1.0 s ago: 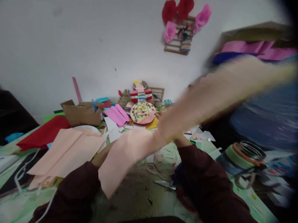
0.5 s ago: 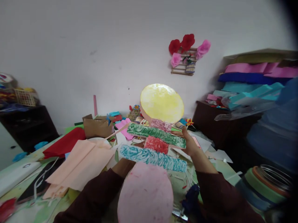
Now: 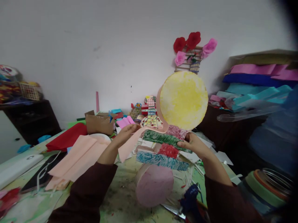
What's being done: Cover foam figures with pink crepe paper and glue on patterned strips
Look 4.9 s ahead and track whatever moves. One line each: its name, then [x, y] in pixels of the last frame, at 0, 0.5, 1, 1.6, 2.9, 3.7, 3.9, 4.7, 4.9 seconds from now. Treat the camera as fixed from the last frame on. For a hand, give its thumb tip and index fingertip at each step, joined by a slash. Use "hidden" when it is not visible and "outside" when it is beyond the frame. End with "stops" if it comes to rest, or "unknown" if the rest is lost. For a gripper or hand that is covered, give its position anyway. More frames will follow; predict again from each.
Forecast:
painted foam figure with yellow and pink discs: [169, 144] [165, 149] [167, 149] [168, 149] [168, 148] [166, 148] stops
pale pink crepe paper strip: [133, 139] [151, 135] [154, 135] [155, 135] [157, 134] [158, 136] [156, 135] [154, 135] [152, 137]
left hand: [137, 126]/[140, 127] [151, 144]/[151, 135] [151, 140]/[152, 137] [151, 141]/[153, 137] [151, 139]/[153, 134] [152, 144]/[155, 138] [152, 146]/[155, 140] [148, 147]/[152, 142] [148, 148]/[151, 148]
right hand: [175, 144]/[178, 143] [170, 149]/[178, 149] [171, 150]/[184, 150] [173, 151]/[184, 151] [173, 149]/[180, 150] [169, 147]/[173, 139] [154, 152]/[155, 139] [157, 149]/[156, 138] [157, 148]/[156, 138]

